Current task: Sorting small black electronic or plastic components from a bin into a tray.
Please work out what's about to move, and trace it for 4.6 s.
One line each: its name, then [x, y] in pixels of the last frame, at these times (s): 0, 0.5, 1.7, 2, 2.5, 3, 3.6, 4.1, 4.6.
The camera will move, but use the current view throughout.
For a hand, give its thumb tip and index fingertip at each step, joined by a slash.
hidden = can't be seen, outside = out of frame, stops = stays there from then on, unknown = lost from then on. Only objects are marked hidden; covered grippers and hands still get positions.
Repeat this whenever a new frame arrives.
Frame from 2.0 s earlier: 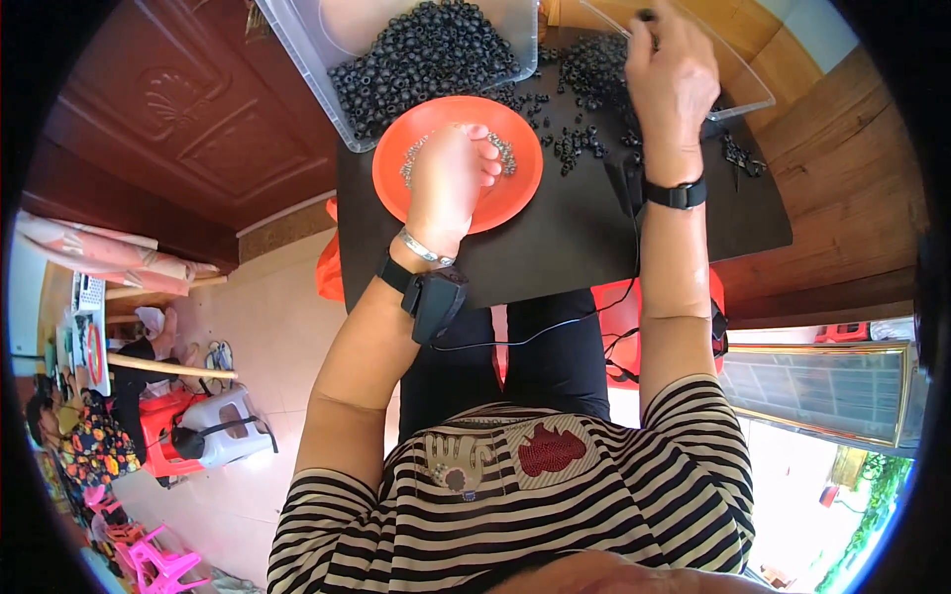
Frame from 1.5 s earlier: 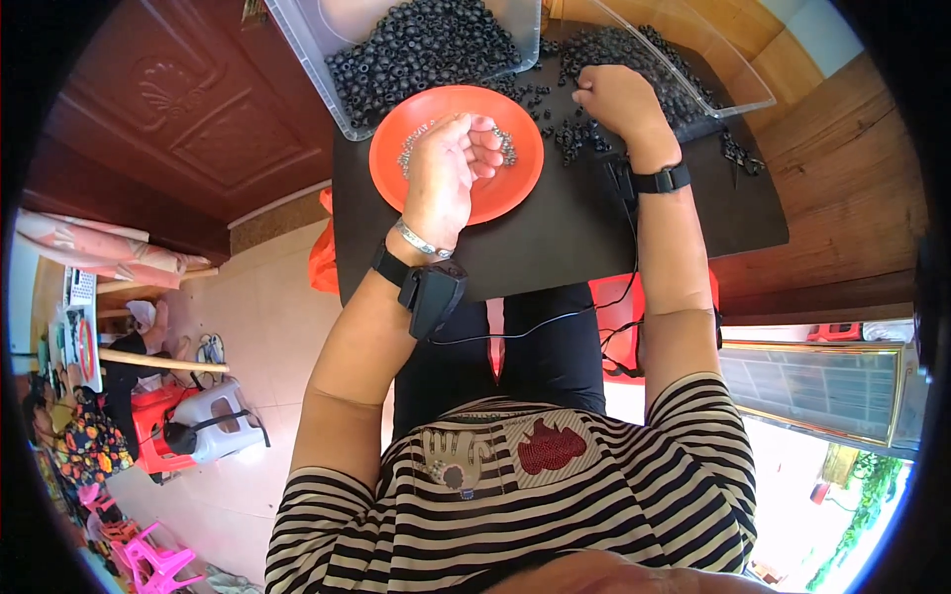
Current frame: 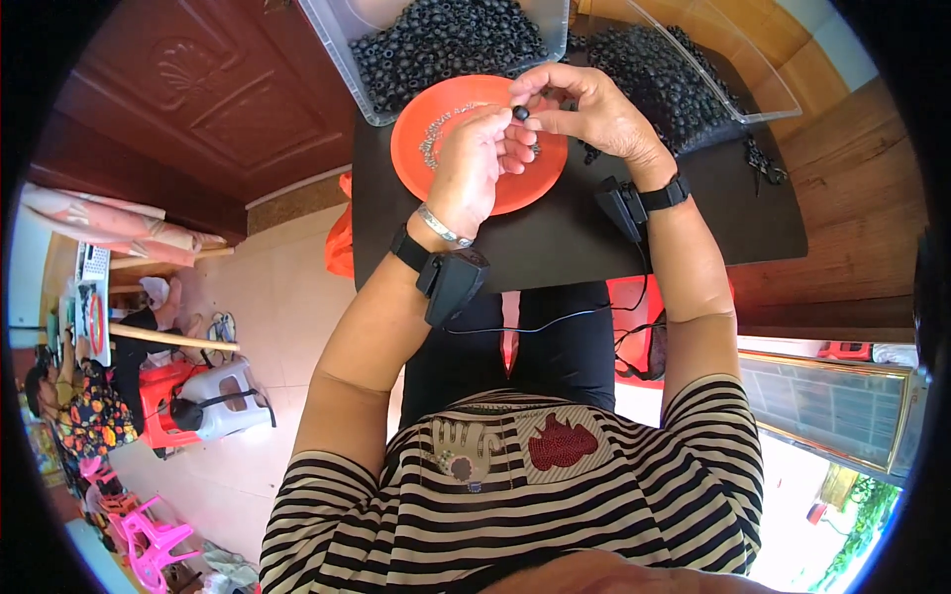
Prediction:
black plastic barrel housing: [520, 113] [512, 111] [515, 110] [472, 97] [445, 95] [449, 103] [455, 103] [452, 101] [445, 97]
left hand: [501, 110]/[524, 121] [497, 111]/[512, 115] [501, 111]/[517, 119] [459, 97]/[481, 102] [435, 94]/[453, 99] [445, 103]/[458, 106] [444, 102]/[463, 105] [445, 102]/[462, 106] [436, 96]/[455, 99]
right hand: [532, 125]/[516, 97] [518, 127]/[513, 105] [521, 122]/[514, 104] [524, 113]/[519, 100] [525, 123]/[521, 117] [524, 128]/[523, 121] [519, 132]/[509, 121] [513, 146]/[502, 139] [506, 172]/[502, 164]

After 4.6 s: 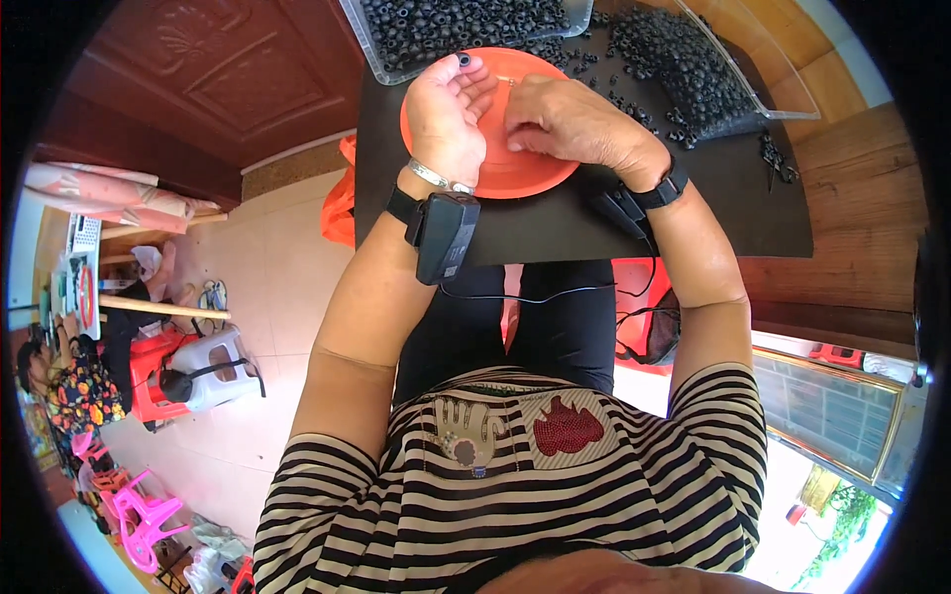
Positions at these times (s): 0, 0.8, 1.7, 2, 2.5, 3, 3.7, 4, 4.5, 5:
black plastic barrel housing: [464, 59] [505, 64] [507, 68] [519, 69] [508, 66] [503, 65] [528, 72] [524, 73] [520, 72] [488, 60]
left hand: [454, 57]/[473, 62] [482, 58]/[510, 68] [489, 61]/[514, 74] [499, 62]/[522, 75] [488, 57]/[515, 76] [481, 56]/[508, 69] [516, 69]/[528, 77] [512, 73]/[527, 78] [502, 65]/[523, 72] [477, 59]/[497, 68]
right hand: [523, 141]/[519, 132] [531, 61]/[514, 65] [531, 77]/[520, 72] [535, 70]/[527, 74] [535, 70]/[527, 68] [540, 71]/[532, 67] [548, 71]/[548, 63] [540, 80]/[542, 61] [537, 78]/[537, 61] [609, 84]/[611, 79]

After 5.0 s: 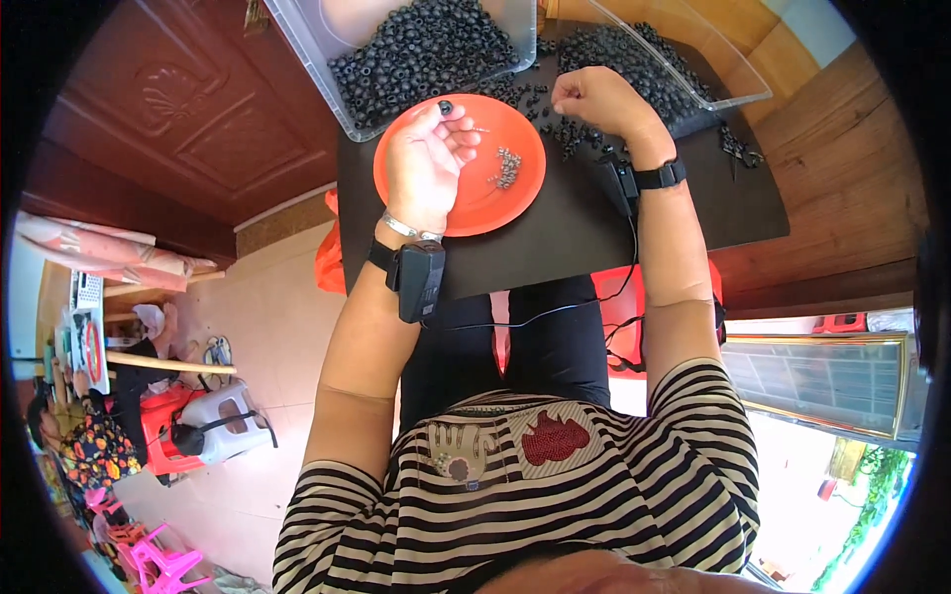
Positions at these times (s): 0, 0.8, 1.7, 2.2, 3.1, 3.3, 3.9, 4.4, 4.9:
black plastic barrel housing: [444, 107] [448, 108] [478, 116] stops
small black plastic plunger: hidden hidden [508, 90] [485, 103] stops
left hand: [434, 107]/[453, 113] [439, 108]/[458, 115] [461, 116]/[486, 126] [467, 118]/[490, 126] [461, 111]/[485, 111] [464, 114]/[487, 115] [463, 111]/[487, 109] [456, 109]/[480, 108] [463, 112]/[492, 113]
right hand: [561, 108]/[563, 104] [549, 120]/[542, 116] [515, 91]/[499, 87] [495, 105]/[486, 98] [484, 119]/[478, 101] [490, 108]/[479, 99] [487, 107]/[478, 98] [481, 125]/[477, 97] [484, 126]/[485, 100]

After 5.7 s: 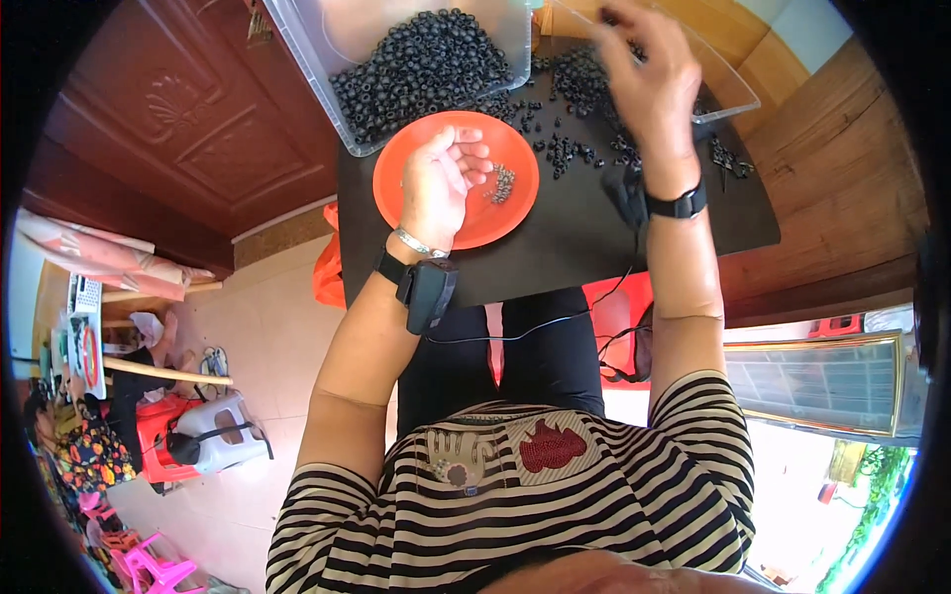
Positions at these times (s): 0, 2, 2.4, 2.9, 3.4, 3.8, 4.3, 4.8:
black plastic barrel housing: hidden hidden hidden hidden hidden hidden [497, 105] [483, 124]
left hand: [446, 130]/[476, 138] [434, 124]/[460, 132] [434, 131]/[458, 139] [448, 139]/[471, 148] [409, 95]/[435, 98] [414, 104]/[437, 111] [446, 108]/[467, 111] [471, 122]/[489, 125]
right hand: [600, 27]/[608, 8] [529, 98]/[528, 90] [554, 104]/[546, 101] [518, 120]/[506, 103] [522, 123]/[512, 112] [512, 122]/[504, 110] [508, 115]/[496, 86] [492, 135]/[482, 99]

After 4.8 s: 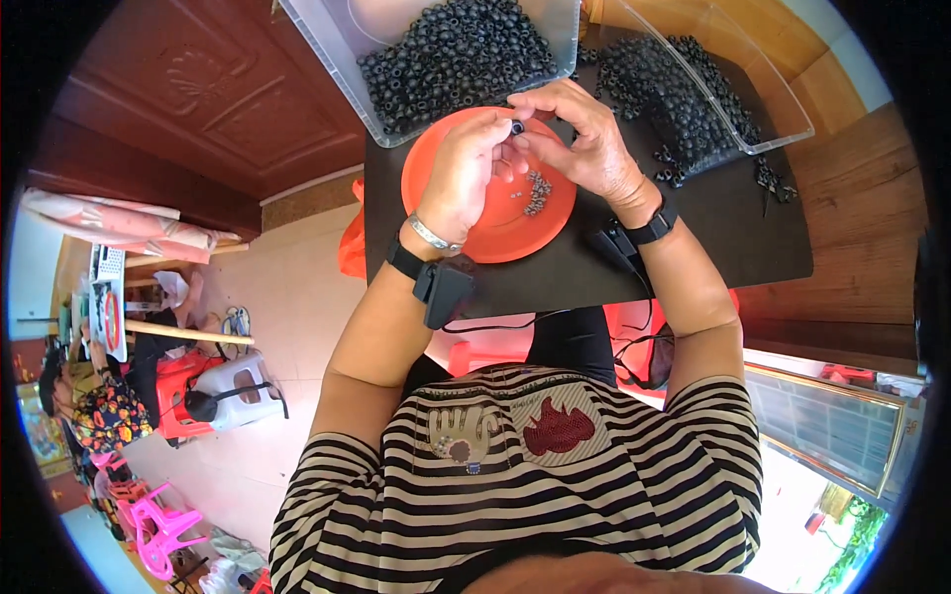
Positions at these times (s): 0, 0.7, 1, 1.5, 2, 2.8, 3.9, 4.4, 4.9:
black plastic barrel housing: [517, 128] [519, 121] [522, 124] [475, 103] [484, 108] hidden [488, 110] stops
tiny metal spring: hidden hidden hidden [512, 190] [518, 121] hidden hidden hidden hidden
left hand: [504, 124]/[523, 128] [502, 120]/[514, 124] [505, 122]/[523, 126] [460, 101]/[477, 104] [467, 106]/[486, 110] [494, 117]/[514, 124] [470, 106]/[491, 114] stops
right hand: [526, 141]/[517, 103] [527, 133]/[525, 111] [532, 133]/[527, 112] [526, 192]/[523, 181] [530, 128]/[528, 122] [521, 126]/[520, 111] [581, 127]/[581, 118] [574, 128]/[576, 121] [562, 112]/[557, 107]

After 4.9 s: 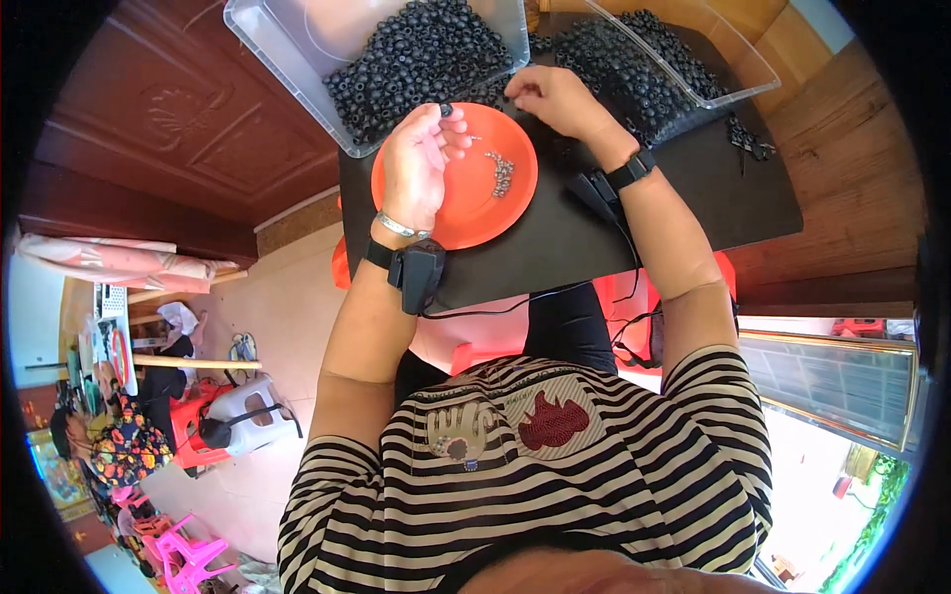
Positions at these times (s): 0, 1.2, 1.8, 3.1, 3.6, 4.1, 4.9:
black plastic barrel housing: [446, 110] [458, 111] [464, 114] stops
small black plastic plunger: [510, 98] [479, 114] [479, 113] [475, 104] [474, 107] stops
left hand: [432, 110]/[451, 114] [443, 111]/[466, 114] [448, 114]/[469, 120] [454, 115]/[474, 121] [460, 118]/[478, 124] [455, 114]/[471, 119] [452, 114]/[471, 117]
right hand: [522, 101]/[516, 97] [486, 116]/[473, 110] [485, 116]/[470, 110] [485, 106]/[483, 104] [483, 112]/[487, 104] [480, 127]/[480, 101] [480, 129]/[479, 103]

